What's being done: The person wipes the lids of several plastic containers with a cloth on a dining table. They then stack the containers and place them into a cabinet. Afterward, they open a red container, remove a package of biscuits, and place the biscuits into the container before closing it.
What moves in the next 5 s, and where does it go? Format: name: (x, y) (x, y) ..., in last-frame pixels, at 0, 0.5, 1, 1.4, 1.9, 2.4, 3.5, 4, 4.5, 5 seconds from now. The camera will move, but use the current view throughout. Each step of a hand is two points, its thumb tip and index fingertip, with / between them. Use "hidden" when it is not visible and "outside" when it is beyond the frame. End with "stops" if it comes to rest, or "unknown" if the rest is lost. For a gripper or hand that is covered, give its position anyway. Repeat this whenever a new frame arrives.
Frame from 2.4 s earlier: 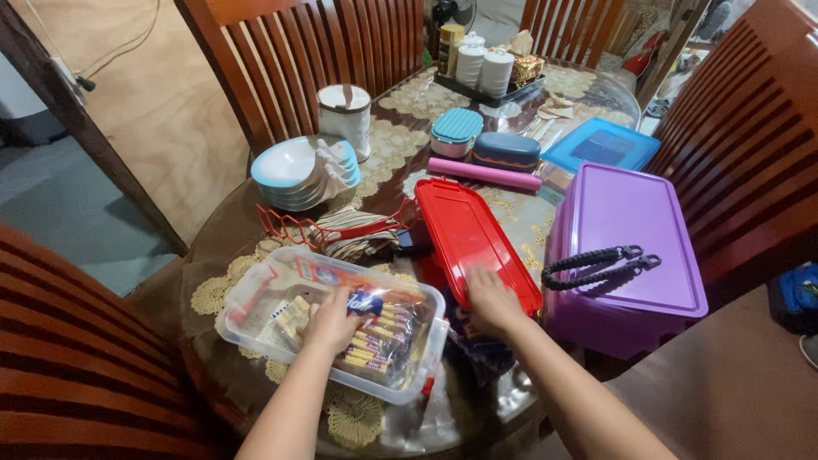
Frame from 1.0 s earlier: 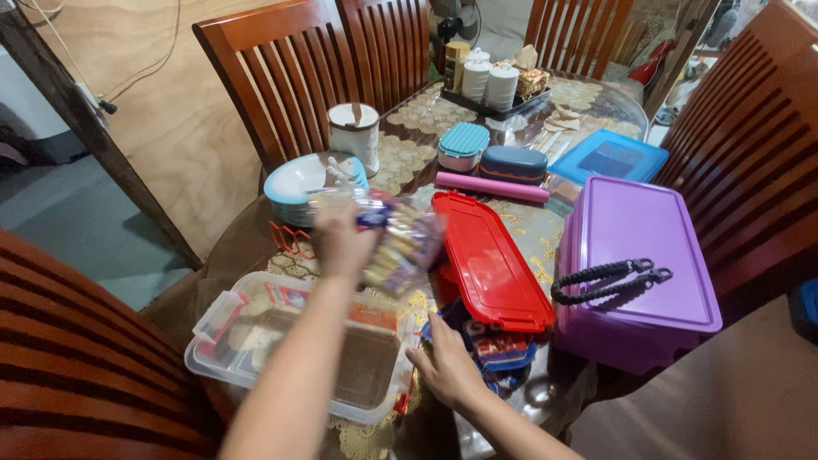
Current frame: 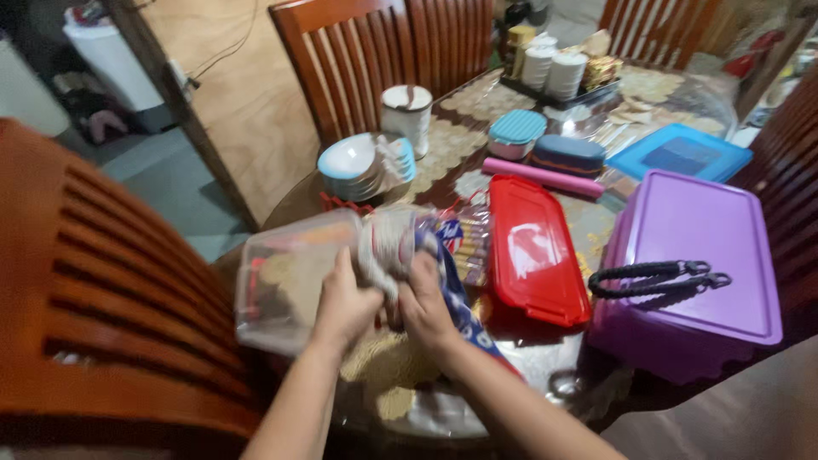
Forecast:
clear plastic container with red latches: (302, 281) (250, 263) (255, 323) (261, 276) (327, 294) (302, 311) (321, 273) (314, 273) (327, 285) (337, 264)
blue, white and red cloth: (422, 275) (366, 256) (395, 285) (388, 315) (393, 307) (388, 297) (352, 284) (321, 279) (338, 346) (315, 321)
left hand: (381, 286)/(366, 261) (266, 258)/(277, 223) (128, 323)/(149, 258) (247, 271)/(212, 232) (351, 328)/(355, 273) (414, 372)/(414, 339) (307, 290)/(257, 282) (302, 289)/(246, 274) (299, 280)/(259, 275) (316, 290)/(295, 287)
right hand: (400, 287)/(389, 258) (345, 259)/(335, 260) (386, 234)/(368, 243) (356, 288)/(361, 271) (395, 237)/(391, 231) (394, 254)/(386, 249) (317, 323)/(307, 298) (321, 282)/(310, 266) (343, 327)/(338, 320) (278, 270)/(253, 249)

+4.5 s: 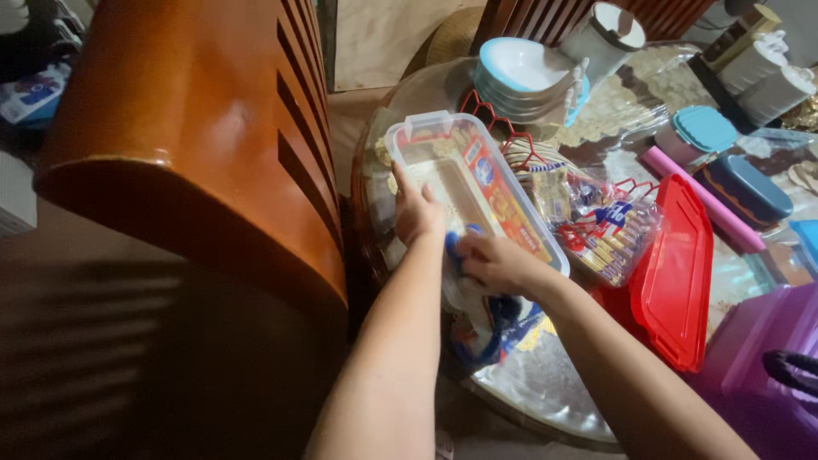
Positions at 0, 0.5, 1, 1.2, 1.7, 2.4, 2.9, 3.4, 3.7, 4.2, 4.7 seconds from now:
clear plastic container with red latches: (470, 217) (488, 201) (462, 208) (480, 221) (492, 231) (611, 145) (559, 217) (462, 161) (432, 215) (452, 214) (452, 214)
blue, white and red cloth: (483, 300) (455, 259) (468, 294) (467, 316) (475, 314) (643, 402) (638, 390) (647, 382) (603, 372) (632, 370) (618, 388)
SkyFlakes plastic bag: (603, 227) (603, 227) (603, 227) (603, 227) (603, 227) (603, 227) (603, 227) (603, 227) (603, 227) (591, 231) (576, 255)
left hand: (427, 189)/(391, 161) (437, 208)/(416, 192) (422, 198)/(406, 181) (437, 224)/(423, 198) (448, 216)/(428, 198) (513, 128)/(539, 86) (550, 192)/(577, 170) (409, 124)/(399, 85) (394, 172)/(368, 147) (593, 235)/(602, 195) (575, 233)/(570, 220)
right hand: (465, 270)/(460, 258) (414, 167)/(401, 129) (467, 196)/(471, 169) (465, 214)/(469, 203) (470, 256)/(460, 224) (614, 352)/(627, 358) (619, 345)/(634, 353) (643, 345)/(655, 339) (579, 397)/(575, 364) (605, 385)/(619, 346) (636, 290)/(651, 282)

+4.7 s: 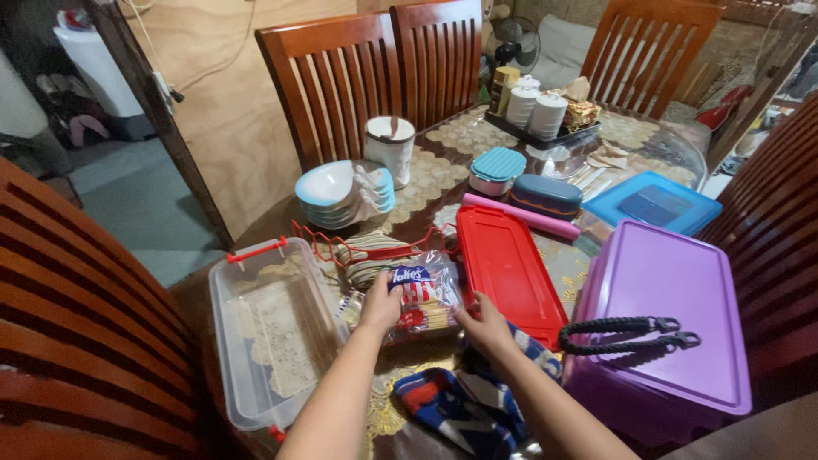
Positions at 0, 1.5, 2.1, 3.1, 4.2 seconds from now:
SkyFlakes plastic bag: (419, 296) (395, 270) (393, 242) (419, 193) (446, 180)
left hand: (399, 282)/(393, 273) (372, 265)/(372, 255) (344, 218)/(353, 219) (329, 215)/(344, 225) (382, 240)/(379, 244)
right hand: (455, 306)/(473, 290) (390, 221)/(399, 198) (417, 239)/(424, 226) (440, 197)/(445, 183) (469, 166)/(456, 181)

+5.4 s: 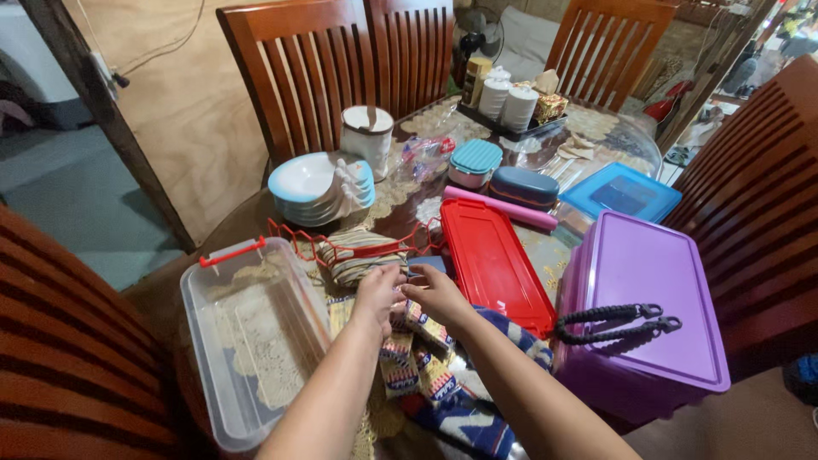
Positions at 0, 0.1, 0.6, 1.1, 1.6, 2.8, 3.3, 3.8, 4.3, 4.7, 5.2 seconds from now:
small cracker packet: hidden hidden (383, 310) (386, 309) (360, 270) (289, 287) (284, 284) (278, 279) stops
small cracker packet: hidden hidden hidden hidden hidden (386, 339) (379, 292) (315, 266) (244, 283) (280, 277) (277, 278)
small cracker packet: hidden hidden hidden hidden hidden hidden hidden hidden (363, 304) (371, 297) (373, 289)
left hand: (394, 268)/(398, 270) (388, 269)/(392, 272) (388, 301)/(390, 301) (385, 309)/(395, 313) (383, 274)/(370, 268) (274, 279)/(271, 278) (293, 263)/(297, 271) (306, 265)/(313, 267) (256, 295)/(259, 295) (289, 286)/(283, 284) (282, 283)/(267, 283)
right hand: (405, 288)/(409, 270) (407, 296)/(415, 275) (436, 328)/(431, 307) (422, 346)/(432, 307) (373, 311)/(382, 276) (388, 387)/(388, 332) (386, 295)/(395, 294) (336, 313)/(333, 275) (369, 319)/(369, 287) (377, 317)/(380, 280) (378, 296)/(382, 292)

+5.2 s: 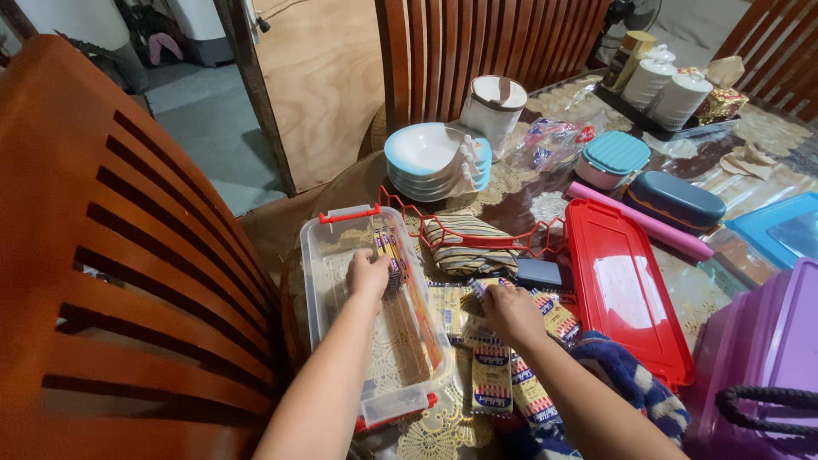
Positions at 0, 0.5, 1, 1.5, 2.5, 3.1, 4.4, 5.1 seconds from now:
small cracker packet: (487, 293) (448, 263) (374, 250) (367, 259) stops
small cracker packet: (556, 317) (556, 317) (556, 317) (529, 318) (505, 247) (349, 256) hidden hidden
small cracker packet: (491, 376) (491, 376) (491, 376) (491, 376) (491, 376) (490, 373) (391, 250) (363, 252)
left hand: (387, 258)/(371, 253) (431, 245)/(445, 261) (368, 246)/(371, 239) (373, 268)/(367, 262) (506, 275)/(499, 245) (352, 261)/(340, 246) (363, 271)/(357, 255) (335, 246)/(348, 248)
right hand: (486, 299)/(490, 295) (468, 284)/(465, 261) (498, 304)/(509, 271) (513, 339)/(533, 297) (504, 250)/(509, 243) (492, 367)/(492, 314) (409, 255)/(414, 231) (357, 275)/(367, 240)

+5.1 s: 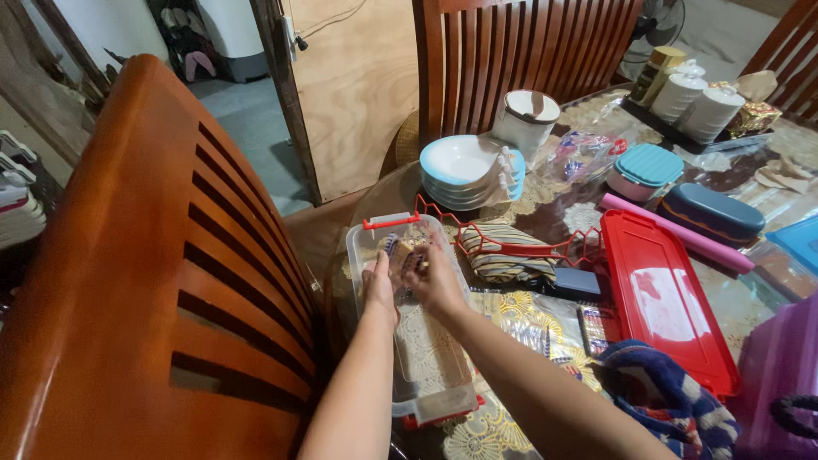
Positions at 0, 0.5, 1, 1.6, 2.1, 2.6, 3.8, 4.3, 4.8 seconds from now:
small cracker packet: hidden hidden (493, 348) (516, 324) (441, 267) (392, 240) (392, 252) (398, 253) (390, 246)
small cracker packet: (593, 330) (593, 330) (593, 330) (593, 330) (593, 330) (593, 330) (383, 244) (390, 254) (383, 246)
small cracker packet: (586, 411) (586, 411) (586, 411) (586, 411) (586, 411) (586, 411) (586, 411) (586, 411) (563, 339)
left hand: (383, 251)/(393, 254) (406, 260)/(408, 267) (405, 269)/(398, 257) (404, 263)/(395, 262) (427, 238)/(433, 256) (400, 230)/(403, 231) (399, 252)/(373, 247) (403, 253)/(390, 249) (409, 254)/(376, 242)
right hand: (406, 279)/(415, 246) (469, 285)/(464, 255) (493, 371)/(481, 323) (522, 350)/(522, 310) (454, 307)/(456, 260) (458, 265)/(465, 248) (547, 296)/(540, 288) (559, 387)/(566, 340) (546, 328)/(555, 301)

